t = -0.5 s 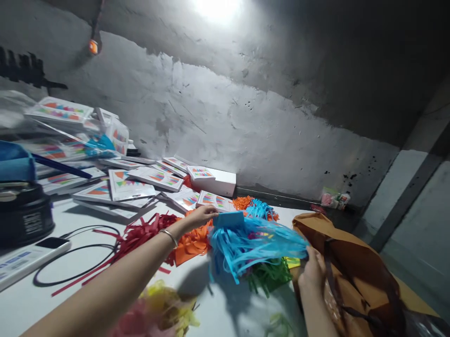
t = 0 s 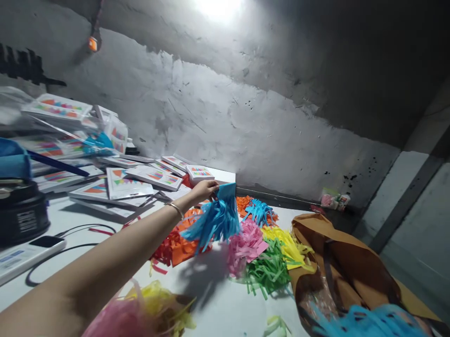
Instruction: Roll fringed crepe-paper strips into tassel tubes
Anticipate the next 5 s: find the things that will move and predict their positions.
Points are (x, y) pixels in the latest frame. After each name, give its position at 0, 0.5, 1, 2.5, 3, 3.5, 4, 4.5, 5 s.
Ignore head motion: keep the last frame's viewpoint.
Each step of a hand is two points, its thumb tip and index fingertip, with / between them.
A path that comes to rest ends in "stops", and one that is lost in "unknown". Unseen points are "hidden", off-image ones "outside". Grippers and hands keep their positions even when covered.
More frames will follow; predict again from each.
stack of blue fringed paper: (219, 217) (226, 228) stops
left hand: (223, 189)/(223, 191) (261, 284)/(261, 261) outside unknown

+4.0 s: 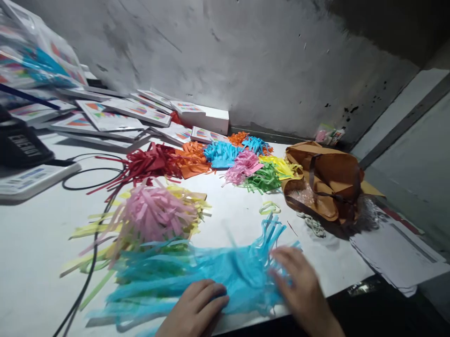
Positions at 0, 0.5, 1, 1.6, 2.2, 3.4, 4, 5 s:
blue fringed paper strip: (229, 278) (232, 288) (231, 286) (231, 280) (228, 284) (220, 285) (218, 282) (230, 286)
right hand: (278, 261)/(274, 249) (293, 295)/(302, 274) (257, 303)/(242, 298) (246, 284)/(240, 277) (245, 294)/(235, 293) (236, 288)/(229, 293) (232, 280)/(225, 284) (247, 281)/(242, 290)

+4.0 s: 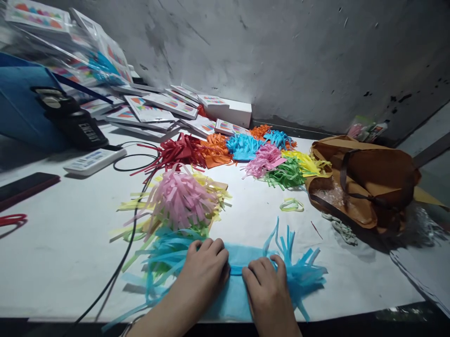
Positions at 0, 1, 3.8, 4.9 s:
blue fringed paper strip: (236, 271) (248, 277) hidden (327, 334)
left hand: (222, 262)/(226, 265) (234, 268)/(235, 272) (369, 210)/(362, 208) outside/(316, 326)
right hand: (251, 272)/(243, 274) (265, 276)/(260, 283) unknown

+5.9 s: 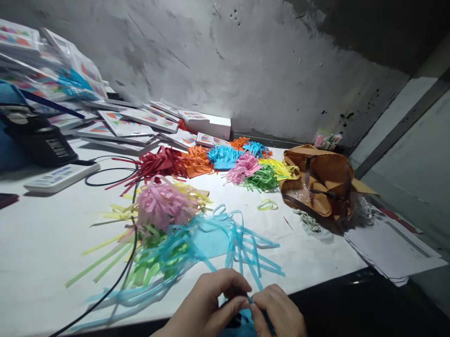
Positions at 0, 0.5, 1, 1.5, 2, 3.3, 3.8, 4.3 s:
blue fringed paper strip: (248, 303) (216, 268) (187, 237) (132, 206) stops
blue fringed paper strip: (211, 238) (211, 238) (211, 238) (224, 228) (226, 233) (231, 248) (230, 252) (220, 263)
left hand: (247, 299)/(248, 302) (227, 316)/(220, 319) (151, 219)/(152, 219) (214, 255)/(219, 235) (211, 252)/(217, 250) (205, 276)/(225, 257) (201, 269)/(221, 260) (200, 295)/(219, 283)

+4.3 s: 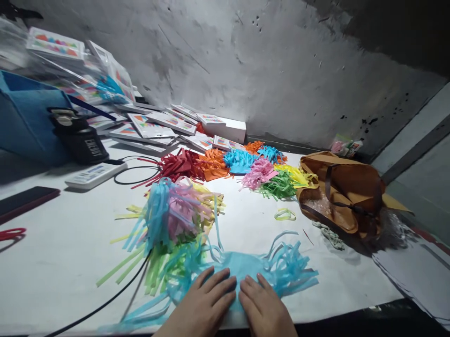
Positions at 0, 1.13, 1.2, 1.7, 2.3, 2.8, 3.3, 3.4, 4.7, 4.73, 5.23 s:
blue fringed paper strip: (239, 273) (239, 271) (239, 271) (250, 269) (241, 270) (237, 285) (236, 281) (232, 280) (233, 283) (234, 284) (235, 287)
left hand: (218, 304)/(238, 295) (222, 259)/(221, 265) (222, 259)/(221, 266) (231, 274)/(240, 256) (222, 279)/(235, 274) (219, 286)/(224, 294) (219, 270)/(219, 278) (219, 274)/(220, 275) (218, 280)/(227, 286) stops
right hand: (248, 307)/(236, 294) (256, 257)/(255, 268) (258, 256)/(256, 264) (220, 299)/(224, 269) (244, 299)/(247, 266) (255, 295)/(248, 292) (252, 276)/(248, 271) (246, 284)/(238, 283) (242, 284)/(238, 291) (241, 284)/(237, 291) (247, 285)/(243, 295)

